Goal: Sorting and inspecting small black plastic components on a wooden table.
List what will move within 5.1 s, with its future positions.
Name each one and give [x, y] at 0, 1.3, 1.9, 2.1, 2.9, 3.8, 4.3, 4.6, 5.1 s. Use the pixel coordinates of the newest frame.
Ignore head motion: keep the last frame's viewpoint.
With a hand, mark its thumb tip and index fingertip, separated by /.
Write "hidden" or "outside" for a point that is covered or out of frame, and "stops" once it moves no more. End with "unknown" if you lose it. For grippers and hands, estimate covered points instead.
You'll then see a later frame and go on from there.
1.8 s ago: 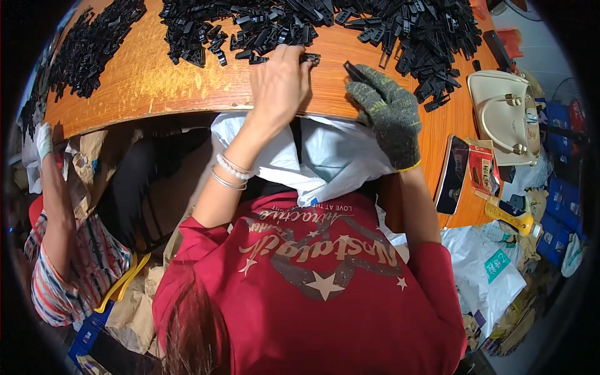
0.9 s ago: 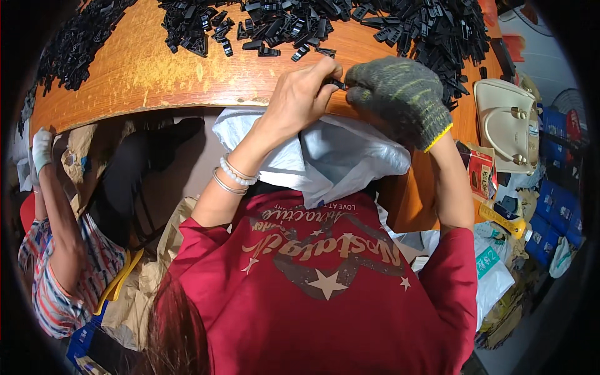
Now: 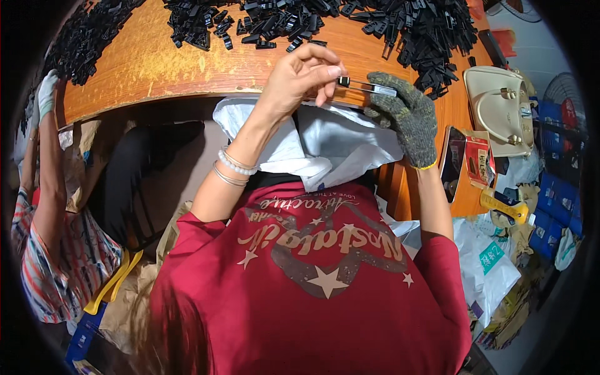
black plastic clip with wire loop: [373, 89] [384, 76] hidden hidden hidden hidden hidden hidden hidden
black plastic clip with wire loop: hidden hidden [367, 79] [369, 80] [353, 76] [359, 89] [353, 108] hidden hidden
small black plastic cap: [318, 43] [318, 43] [336, 54] [342, 57] [336, 73] [331, 84] hidden hidden hidden
left hand: [337, 69]/[336, 63] [369, 69]/[370, 89] [325, 53]/[321, 47] [339, 63]/[340, 51] [331, 77]/[331, 69] [329, 91]/[329, 87] [351, 91]/[332, 90] outside [349, 57]/[337, 56]
right hand: [381, 99]/[372, 82] [389, 77]/[399, 47] [375, 99]/[370, 85] [376, 101]/[372, 87] [365, 88]/[362, 70] [366, 96]/[362, 77] [358, 117]/[352, 101] [361, 139]/[353, 126] [349, 68]/[353, 42]

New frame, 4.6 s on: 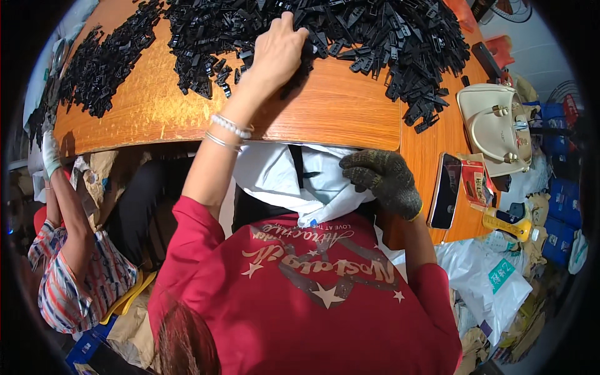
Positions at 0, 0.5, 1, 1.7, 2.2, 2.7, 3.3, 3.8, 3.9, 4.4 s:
black plastic clip with wire loop: hidden [335, 94] [342, 102] [341, 114] [333, 115] [332, 112] [344, 129] hidden hidden hidden
small black plastic cap: [289, 90] [291, 90] [294, 90] [326, 113] [322, 112] [317, 111] [328, 128] hidden hidden hidden
left hand: [293, 42]/[303, 34] [337, 98]/[326, 97] [302, 99]/[290, 99] [319, 116]/[323, 109] [319, 118]/[322, 110] [319, 116]/[318, 108] [329, 121]/[322, 123] [303, 44]/[311, 37] [305, 44]/[314, 34] [344, 73]/[342, 66]
right hand: [352, 176]/[345, 164] [338, 108]/[341, 82] [349, 122]/[345, 110] [358, 126]/[349, 116] [338, 116]/[346, 106] [341, 124]/[341, 111] [342, 146]/[334, 126] [353, 172]/[344, 157] [354, 170]/[344, 157] [352, 110]/[367, 77]

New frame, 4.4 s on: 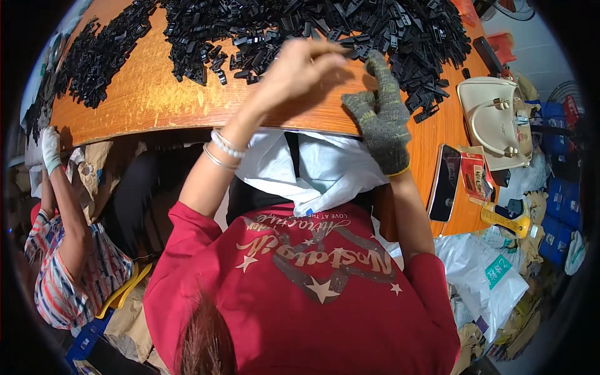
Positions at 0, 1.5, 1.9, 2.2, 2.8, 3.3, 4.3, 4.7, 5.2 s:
black plastic clip with wire loop: [351, 53] [347, 99] [341, 97] [332, 97] [351, 109] [350, 122] hidden hidden hidden
black plastic clip with wire loop: hidden hidden hidden hidden hidden hidden [366, 76] [370, 88] [365, 96]
left hand: [340, 61]/[339, 53] [329, 97]/[325, 89] [330, 98]/[326, 90] [328, 101]/[323, 90] [326, 106]/[325, 102] [335, 110]/[320, 112] [323, 85]/[346, 67] [305, 49]/[306, 44] [306, 54]/[305, 48]
right hand: [349, 98]/[364, 65] [357, 114]/[354, 98] [349, 105]/[350, 90] [340, 100]/[345, 91] [355, 124]/[343, 111] [348, 146]/[339, 124] [361, 107]/[360, 85] [370, 114]/[366, 100] [373, 120]/[365, 105]

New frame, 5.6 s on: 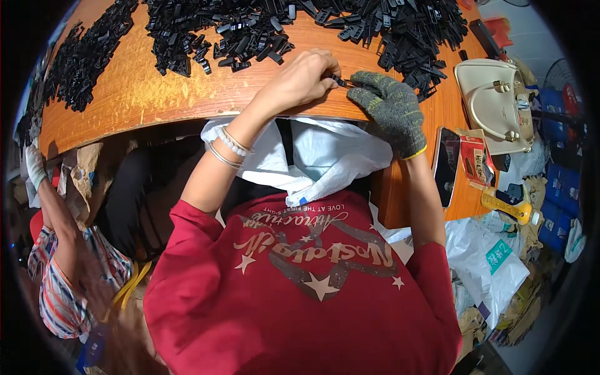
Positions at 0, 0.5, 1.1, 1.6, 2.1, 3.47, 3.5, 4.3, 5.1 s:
black plastic clip with wire loop: [350, 83] [347, 89] [349, 88] [351, 99] [344, 101] hidden hidden hidden hidden
small black plastic cap: [337, 80] [340, 85] [331, 85] [328, 97] [325, 103] hidden hidden hidden hidden
black plastic clip with wire loop: hidden hidden hidden hidden hidden [343, 65] [342, 65] [328, 88] [346, 92]
small black plastic cap: hidden hidden hidden hidden hidden [281, 44] [282, 44] [317, 85] [321, 88]
left hand: [333, 82]/[332, 74] [337, 87]/[336, 78] [332, 90]/[329, 84] [332, 83]/[318, 89] [330, 93]/[317, 97] [282, 66]/[279, 60] [284, 67]/[281, 60] [314, 89]/[312, 81] [313, 89]/[315, 86]
right hand: [361, 101]/[354, 90] [355, 93]/[362, 88] [362, 111]/[351, 93] [350, 113]/[342, 98] [341, 114]/[334, 106] [344, 96]/[335, 78] [345, 97]/[335, 79] [335, 96]/[335, 81] [343, 110]/[337, 89]

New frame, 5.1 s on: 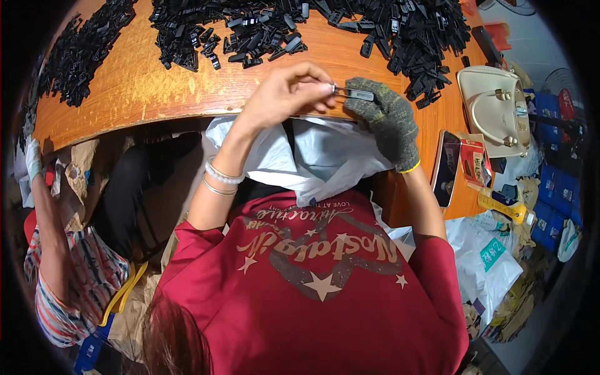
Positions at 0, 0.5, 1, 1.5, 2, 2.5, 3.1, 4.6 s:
black plastic clip with wire loop: [357, 94] [352, 124] hidden hidden hidden hidden hidden hidden
black plastic clip with wire loop: [367, 46] [367, 46] [360, 65] [373, 69] [357, 82] [348, 87] [345, 85] [353, 124]
small black plastic cap: hidden hidden hidden [289, 20] [334, 72] [334, 82] [338, 83] hidden
left hand: [325, 90]/[326, 86] [351, 88]/[331, 90] [358, 79]/[337, 79] [298, 51]/[299, 46] [333, 78]/[332, 67] [331, 84]/[331, 76] [337, 86]/[339, 78] [350, 80]/[329, 82]
right hand: [353, 111]/[348, 91] [353, 136]/[344, 117] [370, 113]/[366, 96] [375, 87]/[364, 74] [365, 101]/[360, 84] [364, 106]/[357, 91] [346, 92]/[354, 83] [352, 132]/[347, 115]

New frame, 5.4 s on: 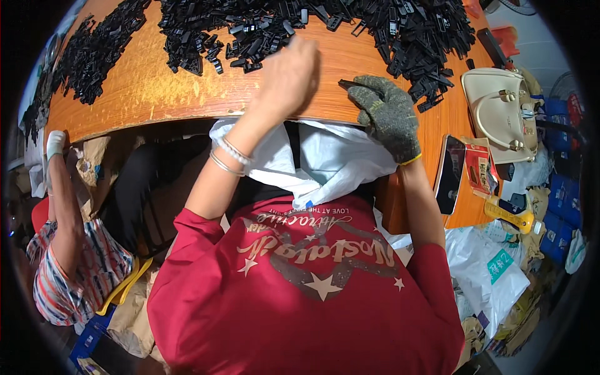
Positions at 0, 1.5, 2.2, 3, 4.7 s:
black plastic clip with wire loop: [349, 85] [335, 91] [326, 87] [343, 86] hidden
left hand: [305, 65]/[311, 52] [319, 89]/[320, 82] [317, 93]/[321, 82] [315, 88]/[315, 82] [330, 54]/[318, 53]
right hand: [359, 111]/[353, 92] [341, 101]/[354, 94] [340, 93]/[339, 86] [350, 106]/[343, 92] [355, 104]/[354, 87]

